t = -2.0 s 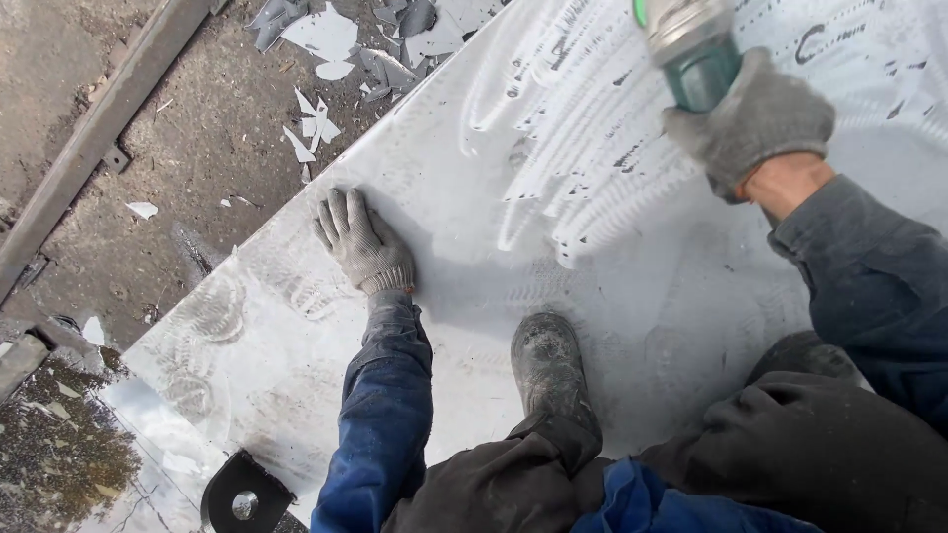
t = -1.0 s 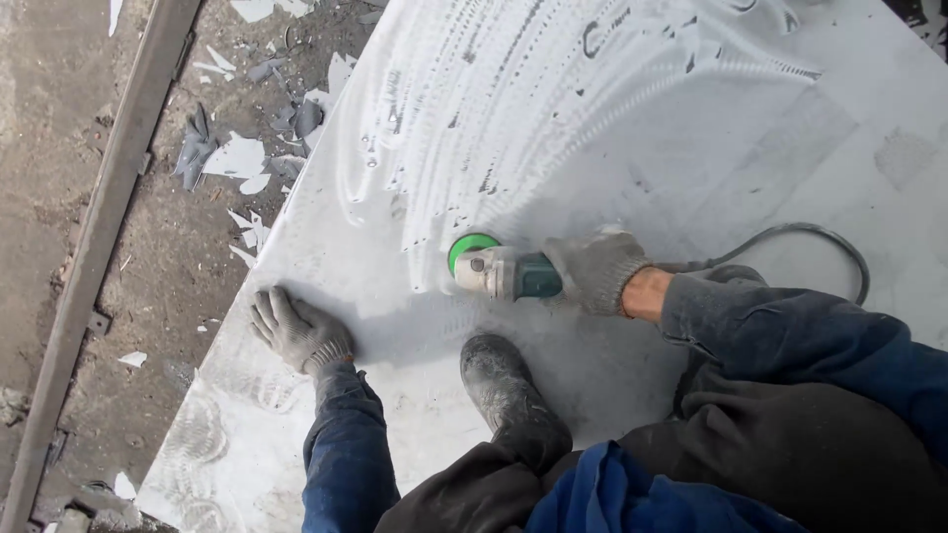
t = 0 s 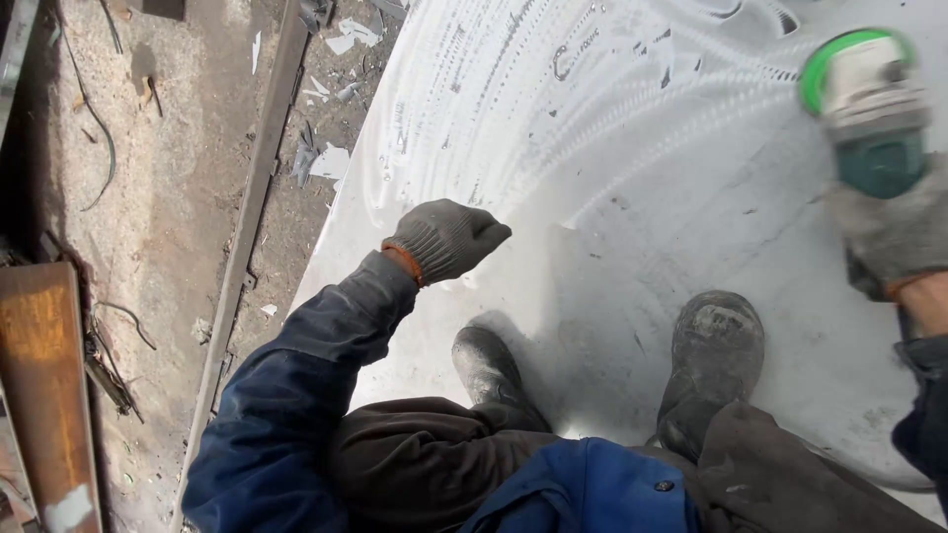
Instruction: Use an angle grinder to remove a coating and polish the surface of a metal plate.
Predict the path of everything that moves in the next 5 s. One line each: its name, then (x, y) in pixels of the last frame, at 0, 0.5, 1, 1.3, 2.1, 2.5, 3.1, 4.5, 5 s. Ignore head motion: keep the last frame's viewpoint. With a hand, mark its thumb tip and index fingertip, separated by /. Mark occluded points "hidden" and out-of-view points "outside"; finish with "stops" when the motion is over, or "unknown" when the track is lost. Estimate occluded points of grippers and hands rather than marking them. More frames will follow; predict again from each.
green corded angle grinder: (877, 145) (619, 210) outside outside outside outside outside outside outside
left hand: (507, 234)/(489, 238) (689, 291)/(678, 302) (816, 231)/(785, 238) (902, 246)/(898, 268) (918, 202)/(910, 236) (862, 159)/(864, 195) (865, 147)/(870, 182) outside (781, 103)/(761, 79)
right hand: (775, 208)/(820, 203) (630, 246)/(667, 209) outside outside outside (946, 100)/(918, 92) (931, 86)/(913, 81) outside outside

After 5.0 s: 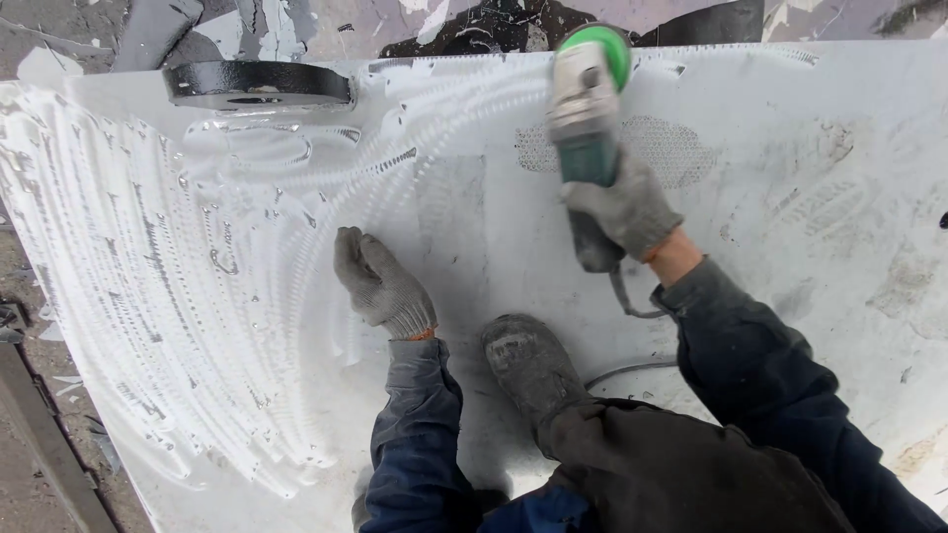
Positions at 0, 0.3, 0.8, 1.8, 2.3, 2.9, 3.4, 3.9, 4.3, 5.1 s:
green corded angle grinder: (587, 144) (528, 172) (605, 170) (485, 223) (714, 235) (701, 226) (554, 214) (731, 197) (524, 205) (555, 186)
left hand: (367, 243)/(343, 231) (304, 283)/(264, 288) (299, 288)/(258, 287) (301, 311)/(258, 309) (295, 308)/(252, 311) (299, 304)/(256, 307) stops
right hand: (566, 196)/(579, 163) (525, 219)/(528, 196) (579, 208)/(584, 191) (475, 271)/(490, 254) (676, 250)/(680, 243) (676, 254)/(672, 249) (545, 252)/(551, 239) (701, 217)/(693, 218) (516, 248)/(525, 237) (540, 227)/(553, 219)

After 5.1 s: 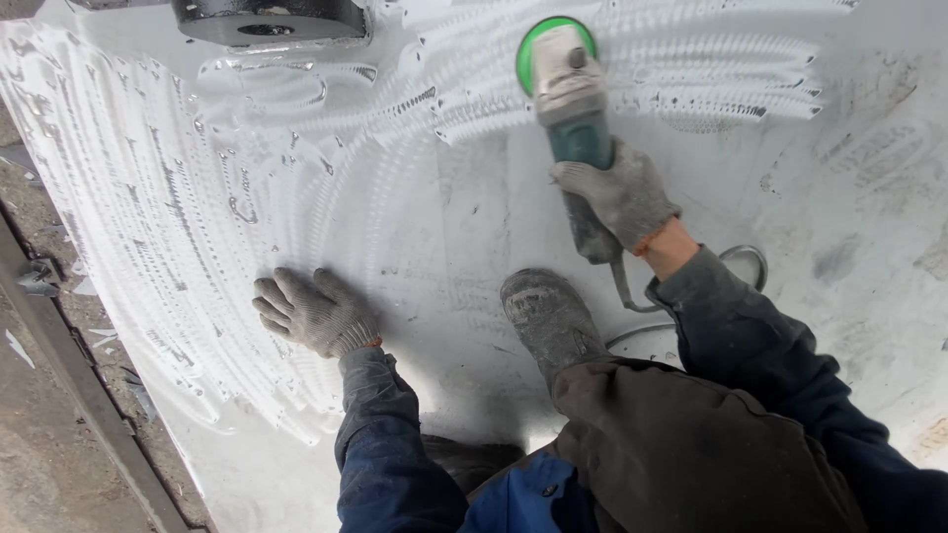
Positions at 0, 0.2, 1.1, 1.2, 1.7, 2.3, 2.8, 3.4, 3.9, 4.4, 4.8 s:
green corded angle grinder: (575, 130) (787, 116) (868, 96) (807, 89) (756, 85) (558, 124) (847, 50) outside (585, 137) (905, 118) (659, 149)
left hand: (317, 266)/(273, 269) (313, 267)/(270, 269) (309, 272)/(267, 276) (312, 268)/(270, 274) (310, 271)/(269, 276) (316, 275)/(274, 278) (315, 270)/(276, 275) (319, 259)/(272, 269) (333, 259)/(289, 254) stops
right hand: (558, 175)/(572, 168) (757, 141)/(753, 142) (834, 102)/(844, 117) (762, 114)/(770, 112) (717, 123)/(725, 121) (557, 181)/(588, 146) (797, 80)/(805, 77) (936, 84)/(939, 85) (576, 193)/(612, 151) (859, 130)/(859, 140) (638, 204)/(668, 181)

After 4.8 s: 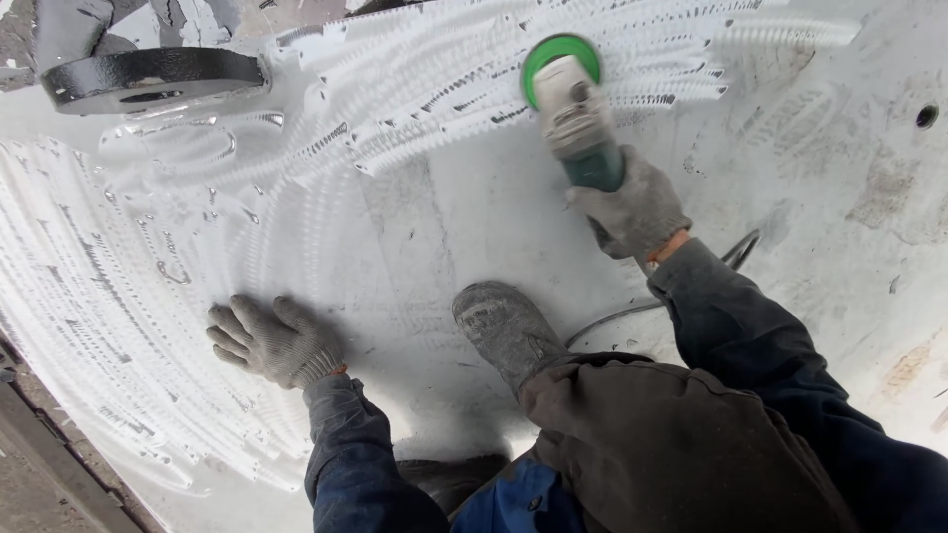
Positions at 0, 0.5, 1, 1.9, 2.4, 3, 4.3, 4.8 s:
green corded angle grinder: (585, 145) (704, 136) (803, 96) (788, 139) (528, 221) (561, 207) (289, 276) (303, 185)
left hand: (276, 296)/(232, 296) (279, 291)/(237, 292) (272, 296)/(229, 298) (276, 308)/(235, 310) (286, 301)/(243, 303) (287, 298)/(245, 300) (294, 274)/(324, 271) (315, 178)/(323, 196)
right hand: (572, 201)/(599, 175) (668, 169)/(673, 170) (772, 113)/(762, 129) (758, 146)/(743, 167) (531, 264)/(555, 232) (547, 258)/(576, 233) (327, 314)/(343, 284) (352, 249)/(351, 207)

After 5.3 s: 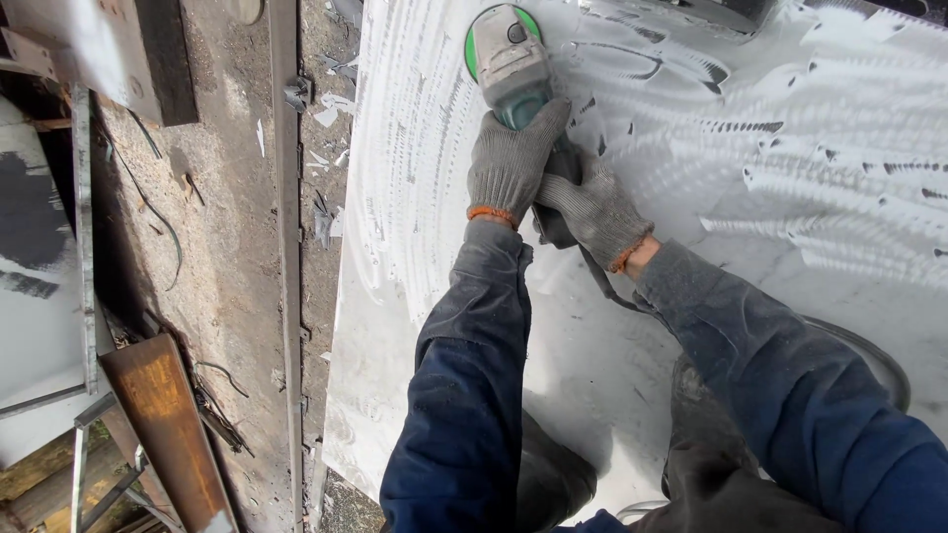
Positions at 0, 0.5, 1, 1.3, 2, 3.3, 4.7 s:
green corded angle grinder: (520, 104) (525, 98) (566, 112) (521, 84) (510, 63) (545, 74) (562, 118)
left hand: (562, 107)/(522, 123) (564, 101)/(524, 116) (600, 148)/(544, 121) (562, 102)/(507, 102) (548, 79)/(503, 68) (577, 105)/(527, 75) (602, 144)/(557, 131)
right hand: (539, 185)/(545, 176) (528, 182)/(532, 175) (545, 192)/(557, 167) (522, 174)/(530, 173) (502, 138)/(508, 121) (513, 160)/(523, 139) (550, 208)/(556, 195)

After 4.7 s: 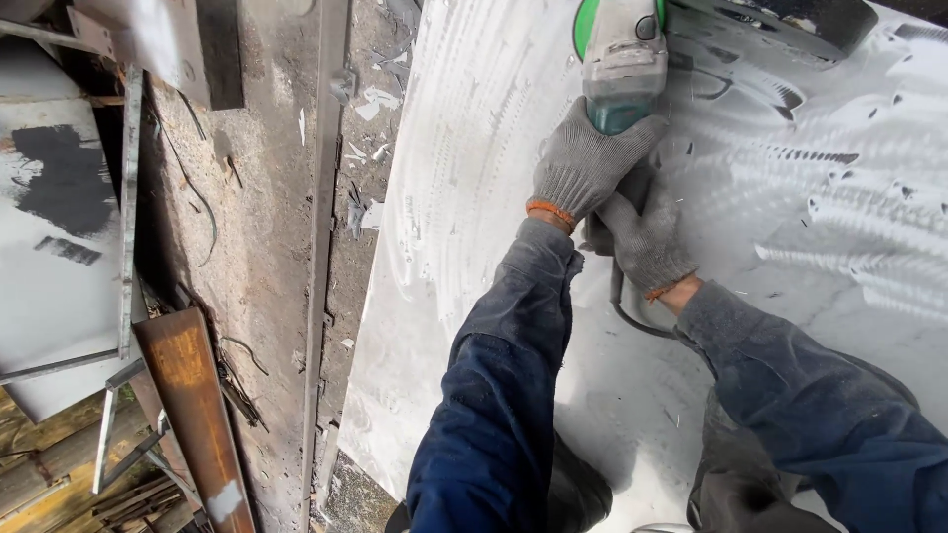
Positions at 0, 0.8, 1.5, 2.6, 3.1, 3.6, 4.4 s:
green corded angle grinder: (621, 104) (640, 139) (641, 126) (671, 129) (740, 169) (641, 118) (764, 180)
left hand: (662, 134)/(611, 119) (677, 137)/(626, 141) (676, 131)/(637, 144) (714, 142)/(674, 149) (794, 210)/(734, 164) (670, 125)/(651, 122) (819, 220)/(756, 184)
right hand: (600, 197)/(605, 185) (636, 229)/(632, 210) (640, 210)/(655, 204) (669, 220)/(677, 214) (725, 263)/(734, 254) (651, 209)/(683, 186) (746, 278)/(757, 265)

